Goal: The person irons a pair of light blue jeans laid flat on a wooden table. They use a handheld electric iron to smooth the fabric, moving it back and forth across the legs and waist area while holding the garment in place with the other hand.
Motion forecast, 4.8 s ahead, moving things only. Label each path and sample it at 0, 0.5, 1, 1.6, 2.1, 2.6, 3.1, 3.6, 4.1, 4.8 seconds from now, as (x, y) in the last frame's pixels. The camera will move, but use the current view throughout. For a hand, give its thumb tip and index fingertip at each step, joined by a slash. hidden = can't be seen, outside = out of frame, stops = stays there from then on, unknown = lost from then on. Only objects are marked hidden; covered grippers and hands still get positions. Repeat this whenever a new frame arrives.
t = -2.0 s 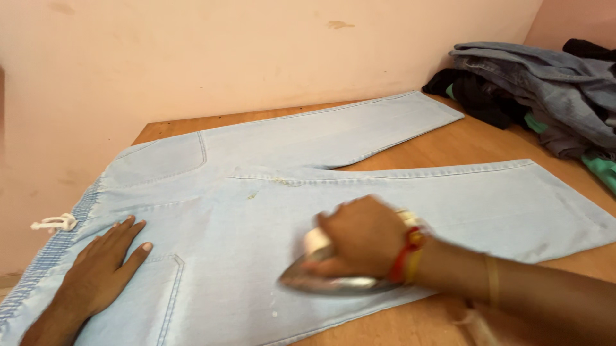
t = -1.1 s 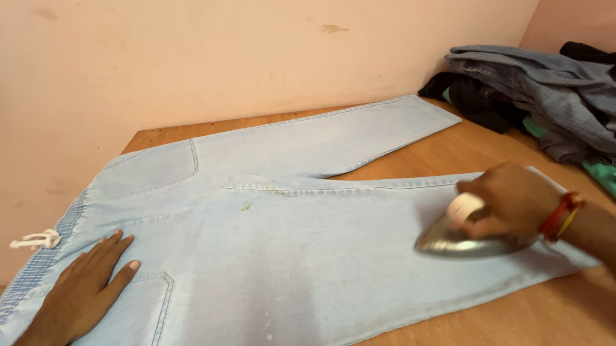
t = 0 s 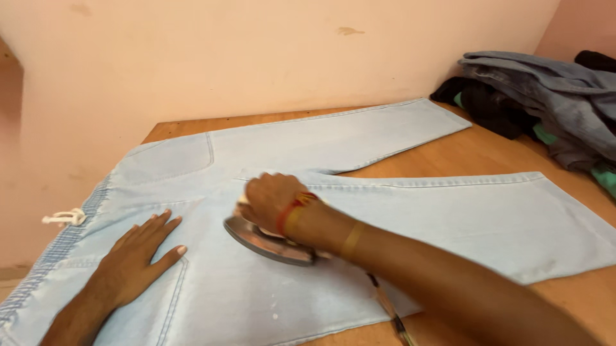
cream and steel electric iron: (272, 235) (513, 220) (365, 254) (331, 282) (498, 228) (498, 228) (498, 228) (442, 234) (253, 284) (494, 223)
left hand: (180, 248)/(178, 216) (183, 250)/(179, 217) (178, 247)/(177, 216) (175, 244)/(178, 217) (182, 243)/(180, 220) (172, 250)/(173, 222) (117, 260)/(110, 234) (103, 254)/(97, 261) (99, 254)/(93, 268) (378, 295)/(376, 255)
right hand: (242, 210)/(264, 201) (488, 203)/(487, 183) (345, 243)/(349, 220) (301, 277)/(323, 250) outside/(578, 142) (549, 200)/(538, 204) (541, 187)/(537, 182) (411, 216)/(420, 201) (199, 273)/(246, 256) (468, 207)/(490, 198)

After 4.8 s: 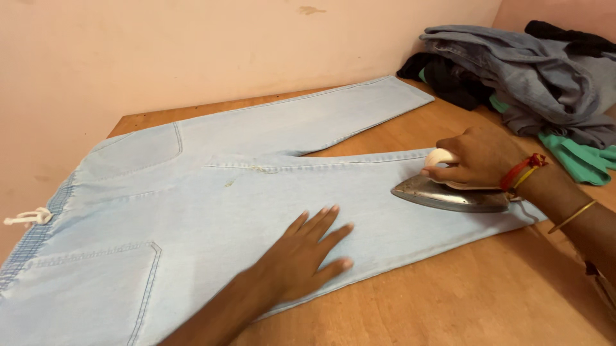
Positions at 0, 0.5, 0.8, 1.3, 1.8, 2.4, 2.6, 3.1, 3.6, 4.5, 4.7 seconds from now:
cream and steel electric iron: (454, 187) (409, 227) (360, 185) (472, 175) (382, 199) (438, 184) (482, 179) (301, 243) (300, 246) (324, 242) (213, 277)
left hand: (343, 264)/(342, 227) (311, 195)/(306, 171) (298, 191)/(297, 165) (302, 196)/(300, 171) (297, 179)/(299, 168) (179, 230)/(181, 206) (137, 237)/(136, 214) (138, 240)/(135, 215) (132, 243)/(133, 218) stops
right hand: (427, 173)/(449, 163) (390, 221)/(405, 196) (323, 167)/(353, 158) (448, 164)/(457, 153) (356, 189)/(376, 175) (415, 169)/(423, 159) (456, 161)/(466, 157) (255, 242)/(292, 222) (255, 242)/(291, 219) (288, 239)/(315, 222) (151, 286)/(205, 250)

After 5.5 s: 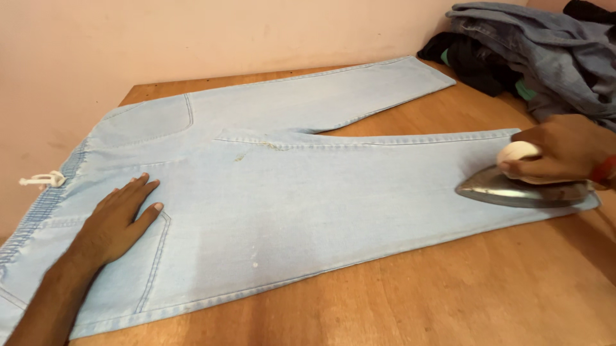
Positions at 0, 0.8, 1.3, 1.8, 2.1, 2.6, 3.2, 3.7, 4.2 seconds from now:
cream and steel electric iron: (526, 184) (196, 281) (444, 217) (411, 232) (249, 270) (311, 255) (191, 290) (410, 207) (326, 213)
right hand: (501, 171)/(515, 163) (133, 289)/(193, 253) (427, 209)/(439, 198) (383, 223)/(401, 215) (189, 278)/(241, 248) (268, 256)/(308, 231) (123, 297)/(185, 262) (378, 195)/(398, 183) (305, 203)/(324, 184)

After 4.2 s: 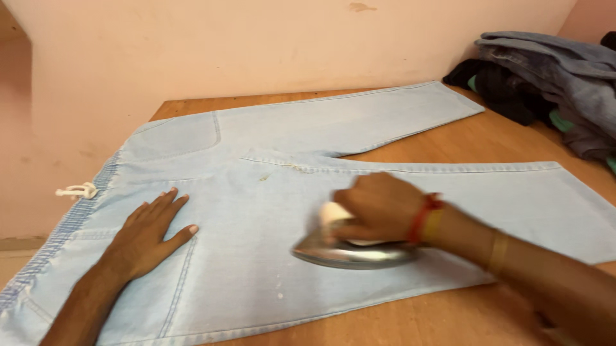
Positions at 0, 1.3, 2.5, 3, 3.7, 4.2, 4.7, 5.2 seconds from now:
cream and steel electric iron: (356, 243) (299, 205) (419, 223) (459, 247) (516, 251) (526, 207) (512, 190) (436, 187)
left hand: (195, 228)/(184, 197) (193, 220)/(185, 194) (233, 195)/(232, 180) (233, 197)/(235, 188) stops
right hand: (335, 232)/(354, 212) (263, 195)/(295, 176) (390, 214)/(417, 194) (434, 239)/(455, 215) (497, 246)/(513, 218) (499, 197)/(515, 177) (478, 160)/(509, 163) (403, 165)/(435, 165)

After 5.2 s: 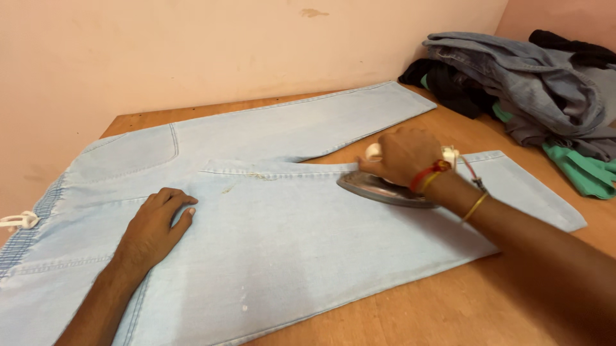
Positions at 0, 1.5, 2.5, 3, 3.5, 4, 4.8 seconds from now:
cream and steel electric iron: (390, 183) (257, 261) (364, 204) (480, 182) (336, 235) (250, 209) (494, 205)
left hand: (192, 213)/(194, 205) (182, 204)/(188, 201) (184, 207)/(190, 202) (187, 211)/(190, 203) (188, 210)/(190, 202) (177, 208)/(187, 202) (184, 209)/(191, 201)
right hand: (358, 164)/(388, 161) (230, 264)/(258, 226) (323, 201)/(351, 183) (448, 164)/(470, 162) (306, 231)/(337, 205) (208, 194)/(244, 180) (476, 203)/(489, 186)

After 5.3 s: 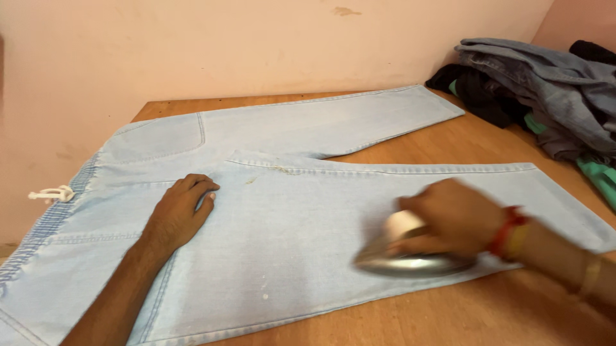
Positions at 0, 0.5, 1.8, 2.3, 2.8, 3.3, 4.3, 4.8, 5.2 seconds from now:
cream and steel electric iron: (416, 252) (238, 229) (358, 268) (158, 219) (125, 313) (107, 224) (221, 200) (399, 202) (286, 196)
left hand: (211, 198)/(215, 190) (174, 197)/(182, 189) (66, 241)/(71, 219) (47, 239)/(38, 218) (35, 232)/(37, 211) outside/(23, 216) (19, 235)/(22, 215) (63, 239)/(73, 218) (84, 232)/(84, 209)
right hand: (394, 253)/(403, 222) (196, 218)/(233, 195) (331, 266)/(347, 235) (117, 200)/(143, 190) (78, 312)/(126, 271) (55, 220)/(97, 200) (178, 184)/(218, 168) (363, 183)/(390, 178) (248, 179)/(282, 167)

